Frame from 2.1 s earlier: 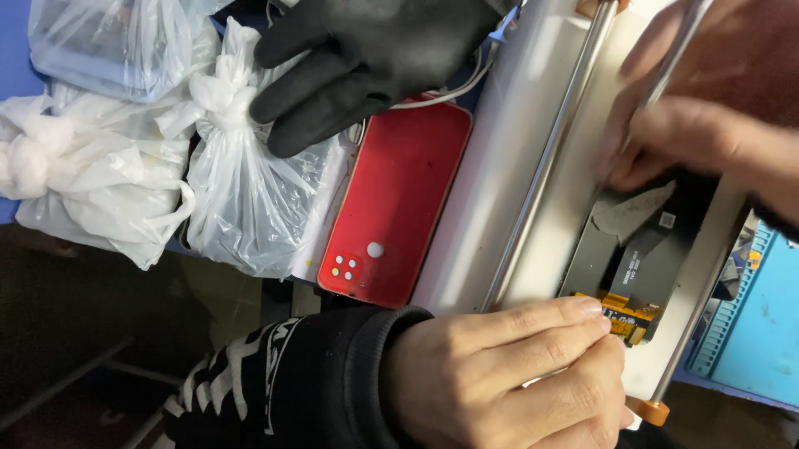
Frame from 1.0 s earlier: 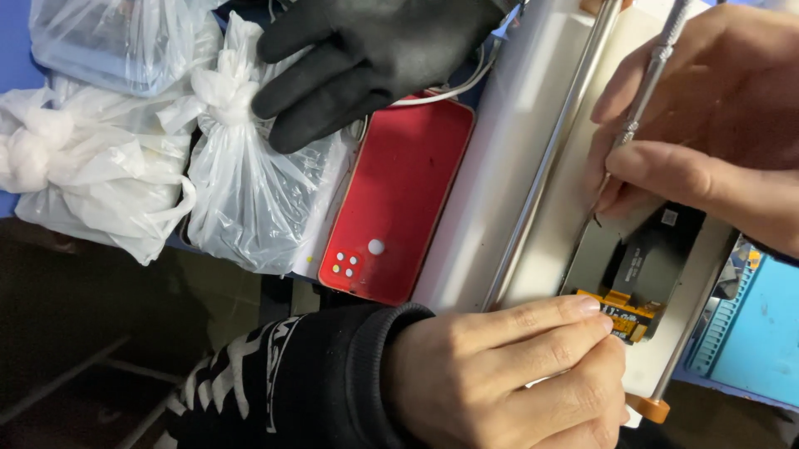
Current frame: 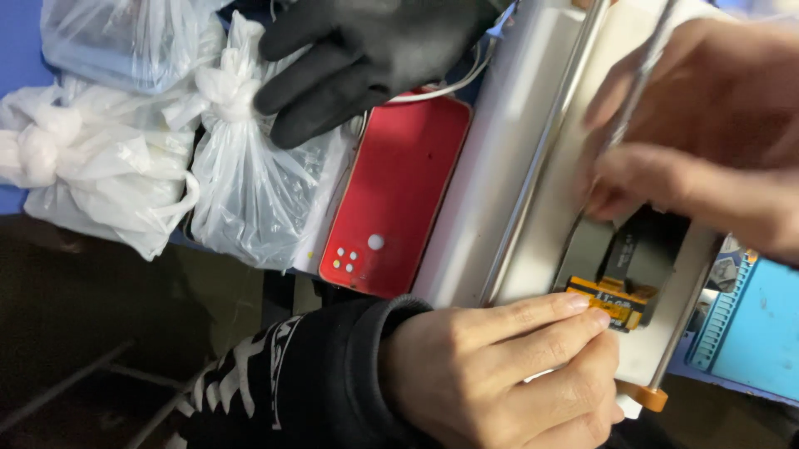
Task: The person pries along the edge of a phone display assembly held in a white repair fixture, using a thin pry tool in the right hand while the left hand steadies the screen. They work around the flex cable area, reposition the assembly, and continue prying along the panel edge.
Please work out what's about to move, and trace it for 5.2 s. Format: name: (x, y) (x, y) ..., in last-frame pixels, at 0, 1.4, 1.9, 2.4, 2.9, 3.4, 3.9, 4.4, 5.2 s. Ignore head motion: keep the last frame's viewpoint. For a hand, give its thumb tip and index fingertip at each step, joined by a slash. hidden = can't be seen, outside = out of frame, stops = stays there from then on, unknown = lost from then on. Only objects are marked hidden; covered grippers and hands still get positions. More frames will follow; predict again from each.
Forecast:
thin metal pry tool: (628, 110) (677, 68) (660, 61) (659, 75) (684, 47) (663, 64) (651, 72) (646, 77) (651, 72)
left hand: (608, 403)/(588, 373) (641, 421)/(627, 364) (625, 403)/(600, 372) (606, 391)/(588, 354) (598, 385)/(578, 356) (603, 384)/(575, 355) (600, 387)/(583, 356) stops
right hand: (619, 144)/(614, 110) (672, 174)/(642, 127) (635, 108)/(622, 72) (654, 88)/(641, 70) (677, 56)/(653, 72) (653, 83)/(630, 50) (644, 91)/(626, 39) stops

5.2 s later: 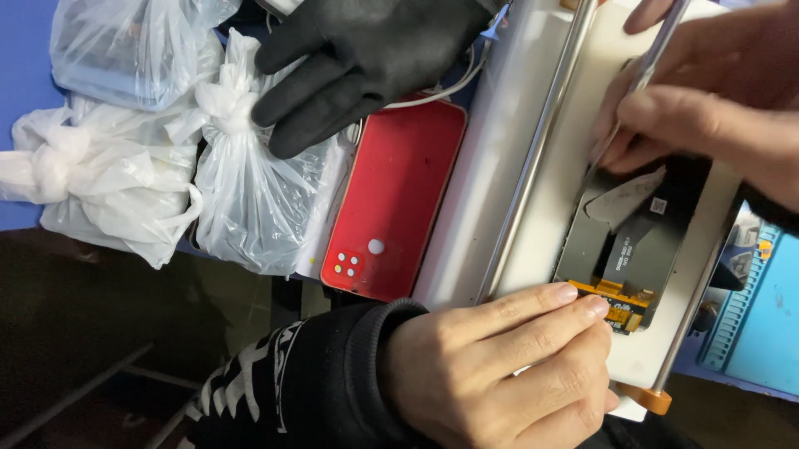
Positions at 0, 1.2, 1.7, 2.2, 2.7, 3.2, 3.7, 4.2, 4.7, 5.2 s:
thin metal pry tool: (644, 77) (636, 92) (643, 88) (621, 113) (671, 77) (632, 119) (622, 121) (641, 105) (644, 104) (619, 131)
right hand: (633, 100)/(622, 49) (630, 116)/(627, 57) (631, 114)/(624, 63) (621, 131)/(622, 81) (654, 92)/(631, 108) (627, 132)/(635, 62) (622, 129)/(625, 70) (624, 132)/(625, 82) (625, 132)/(629, 82) (622, 143)/(622, 81)

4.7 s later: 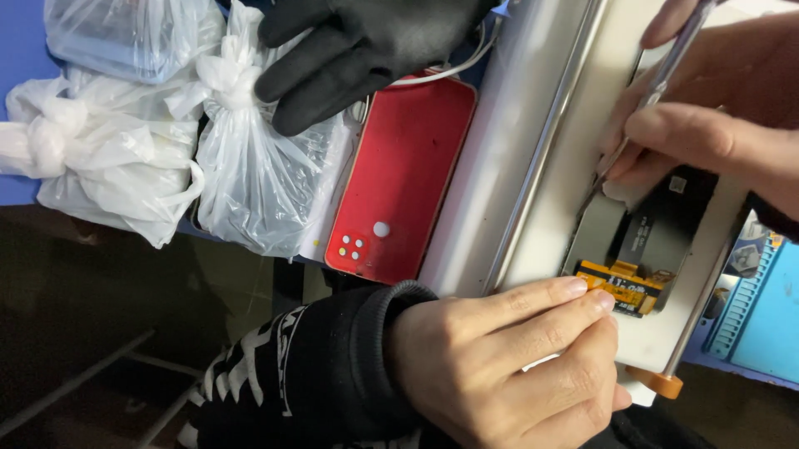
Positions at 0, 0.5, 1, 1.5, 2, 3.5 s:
thin metal pry tool: (655, 92) (629, 121) (632, 123) (638, 94) (637, 82) (619, 95)
left hand: (611, 388)/(581, 346) (612, 385)/(586, 350) (572, 374)/(550, 338) (569, 369)/(563, 344) (551, 351)/(541, 274) (532, 329)/(483, 181)
right hand: (635, 122)/(639, 69) (631, 134)/(633, 69) (629, 124)/(627, 75) (632, 118)/(613, 100) (618, 103)/(609, 81) (596, 121)/(590, 97)

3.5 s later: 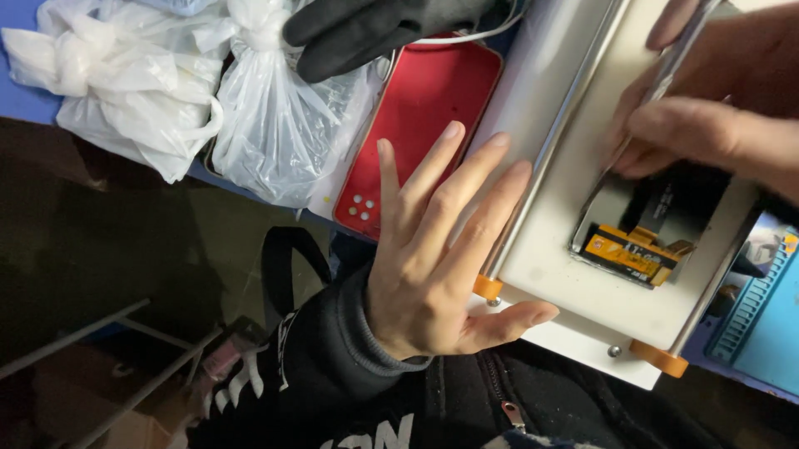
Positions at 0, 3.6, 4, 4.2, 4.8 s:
thin metal pry tool: (655, 92) hidden hidden (639, 420) (622, 387)
left hand: (554, 315)/(513, 169) (390, 279)/(371, 265) (467, 273)/(485, 245) (591, 330)/(637, 235) (604, 327)/(667, 226)

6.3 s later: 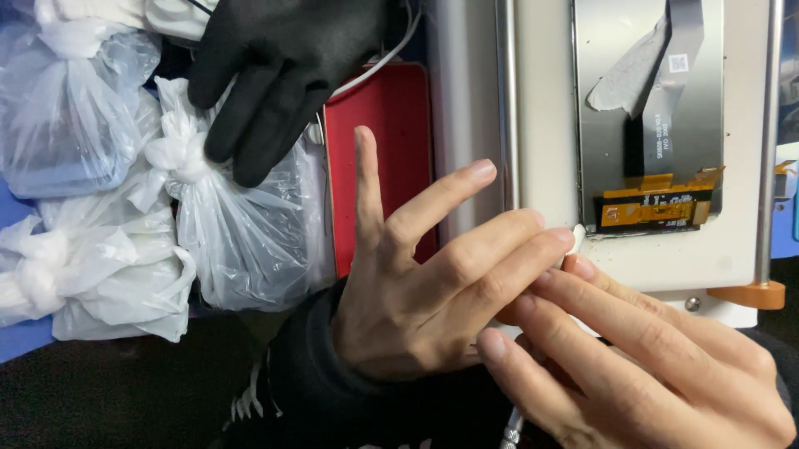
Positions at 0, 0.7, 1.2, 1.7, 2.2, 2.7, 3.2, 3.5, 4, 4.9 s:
thin metal pry tool: (528, 368) (524, 376) (524, 380) (529, 372) (526, 373) (520, 379) (520, 372) (526, 394) (522, 381) (526, 385)
left hand: (553, 267)/(560, 231) (563, 303)/(560, 231) (556, 283)/(569, 235) (565, 309)/(558, 236) (567, 313)/(553, 230) (571, 335)/(553, 230) (569, 321)/(549, 223) (569, 316)/(566, 242) (576, 326)/(557, 228) (560, 312)/(563, 231)
right hand: (513, 340)/(486, 332) (505, 348)/(497, 328) (512, 350)/(492, 341) (512, 347)/(492, 330) (516, 349)/(491, 327) (508, 348)/(485, 323) (530, 342)/(497, 314) (501, 362)/(489, 351) (530, 352)/(494, 329) (530, 370)/(495, 324)

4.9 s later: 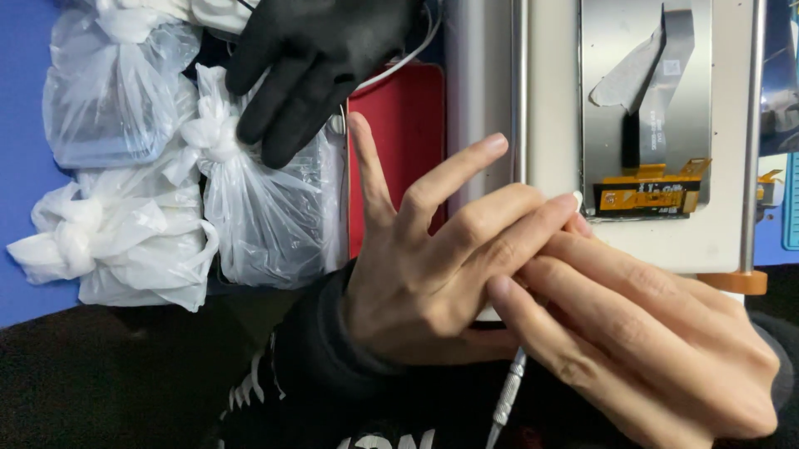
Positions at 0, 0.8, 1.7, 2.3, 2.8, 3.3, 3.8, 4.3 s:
left hand: (559, 274)/(566, 200) (576, 337)/(560, 188) (578, 328)/(558, 193) (571, 322)/(544, 178) (568, 326)/(554, 191) (572, 319)/(559, 201) (568, 324)/(558, 201) (563, 323)/(549, 192)
right hand: (532, 320)/(504, 274) (535, 295)/(512, 264) (550, 294)/(514, 253) (538, 300)/(510, 249) (544, 297)/(521, 268) (547, 310)/(524, 279) (553, 283)/(519, 261) (549, 299)/(507, 257)

